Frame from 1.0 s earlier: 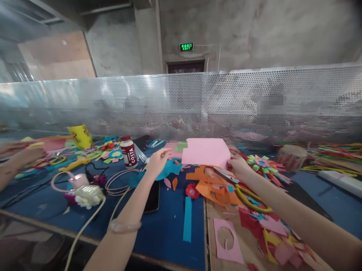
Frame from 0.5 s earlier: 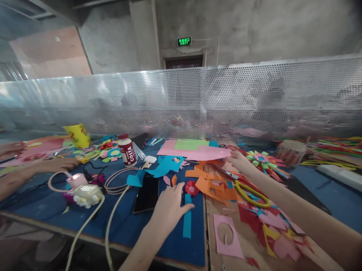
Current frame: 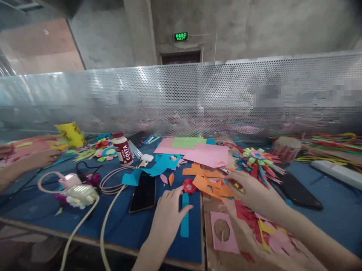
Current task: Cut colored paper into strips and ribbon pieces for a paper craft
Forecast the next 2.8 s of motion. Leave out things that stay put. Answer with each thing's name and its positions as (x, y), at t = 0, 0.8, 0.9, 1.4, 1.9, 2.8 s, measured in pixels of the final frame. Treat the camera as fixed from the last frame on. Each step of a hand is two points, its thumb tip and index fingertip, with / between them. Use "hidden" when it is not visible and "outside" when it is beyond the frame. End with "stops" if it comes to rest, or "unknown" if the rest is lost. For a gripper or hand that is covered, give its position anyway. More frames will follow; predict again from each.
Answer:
scissors with yellow and red handles: (232, 178) (232, 178) (232, 178) (232, 178) (232, 178) (233, 162)
blue paper strip: (185, 218) (183, 213) (182, 215) (186, 226) (194, 198) (232, 196)
left hand: (189, 205)/(184, 188) (171, 213)/(174, 206) (172, 221)/(175, 214) (186, 219)/(191, 213) (196, 198)/(201, 193) (236, 180)/(238, 188)
right hand: (231, 183)/(225, 183) (176, 254)/(175, 233) (181, 251)/(176, 234) (195, 247)/(183, 236) (240, 180)/(247, 185) (242, 171)/(239, 171)

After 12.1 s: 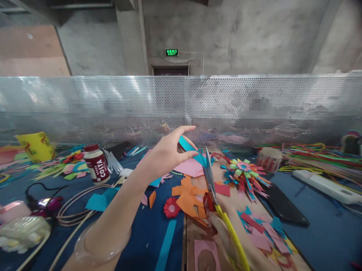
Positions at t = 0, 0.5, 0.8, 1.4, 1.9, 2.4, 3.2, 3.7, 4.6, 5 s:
scissors with yellow and red handles: hidden (216, 204) (216, 204) (216, 205) (216, 205) (248, 195) (239, 178) (228, 185) (222, 187) (210, 178)
blue paper strip: (193, 151) (194, 151) (194, 151) (194, 151) (176, 137) (208, 168) (167, 194) (162, 201) (150, 218) (150, 218)
blue paper strip: (166, 245) (166, 245) (166, 245) (166, 245) (166, 245) (166, 245) (166, 245) (166, 245) (165, 207) (183, 159)
left hand: (196, 153)/(195, 129) (196, 154)/(196, 129) (196, 154)/(197, 128) (197, 153)/(196, 128) (182, 139)/(177, 115) (211, 170)/(214, 144) (170, 200)/(179, 169) (165, 239)/(167, 221) (166, 224)/(173, 216) (180, 159)/(186, 156)

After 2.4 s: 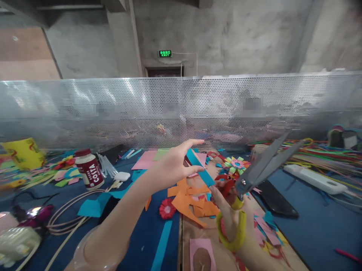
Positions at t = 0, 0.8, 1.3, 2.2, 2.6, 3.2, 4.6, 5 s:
scissors with yellow and red handles: (239, 191) (232, 175) (222, 183) (216, 185) (204, 177) (200, 180) (203, 200) (203, 202)
blue paper strip: (200, 168) (161, 196) (155, 203) (143, 221) stops
blue paper strip: (162, 245) (162, 245) (162, 245) (160, 210) (177, 161) (181, 163) (175, 161) (177, 164)
left hand: (202, 169)/(205, 143) (164, 201)/(173, 170) (161, 241)/(162, 223) (160, 225)/(166, 217) (172, 160)/(179, 157) (182, 169)/(182, 166) (179, 167)/(177, 168) (182, 169)/(180, 169)
right hand: (214, 186)/(218, 189) (221, 178)/(227, 179) (216, 189)/(222, 185) (207, 196)/(210, 181) (207, 192)/(203, 184) (208, 212)/(198, 188) (197, 216)/(195, 206) (201, 221)/(196, 207)

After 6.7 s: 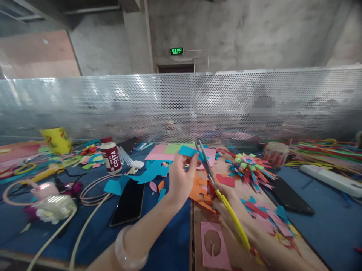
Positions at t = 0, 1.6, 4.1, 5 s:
blue paper strip: (191, 152) hidden (183, 151) (183, 150)
left hand: (197, 156)/(196, 158) (177, 139)/(177, 144) (192, 152)/(192, 150) (190, 152)/(193, 150)
right hand: (215, 204)/(210, 197) (210, 193)/(213, 193) (208, 192)/(212, 199) (212, 198)/(212, 200)

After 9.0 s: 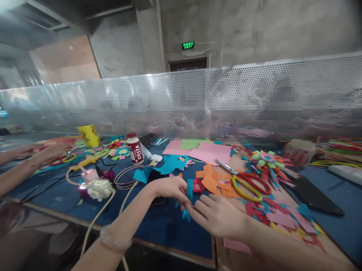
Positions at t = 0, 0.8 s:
blue paper strip: (189, 196) (189, 210)
left hand: (192, 209)/(184, 207) (177, 221)/(181, 201)
right hand: (196, 214)/(189, 208) (199, 220)/(199, 223)

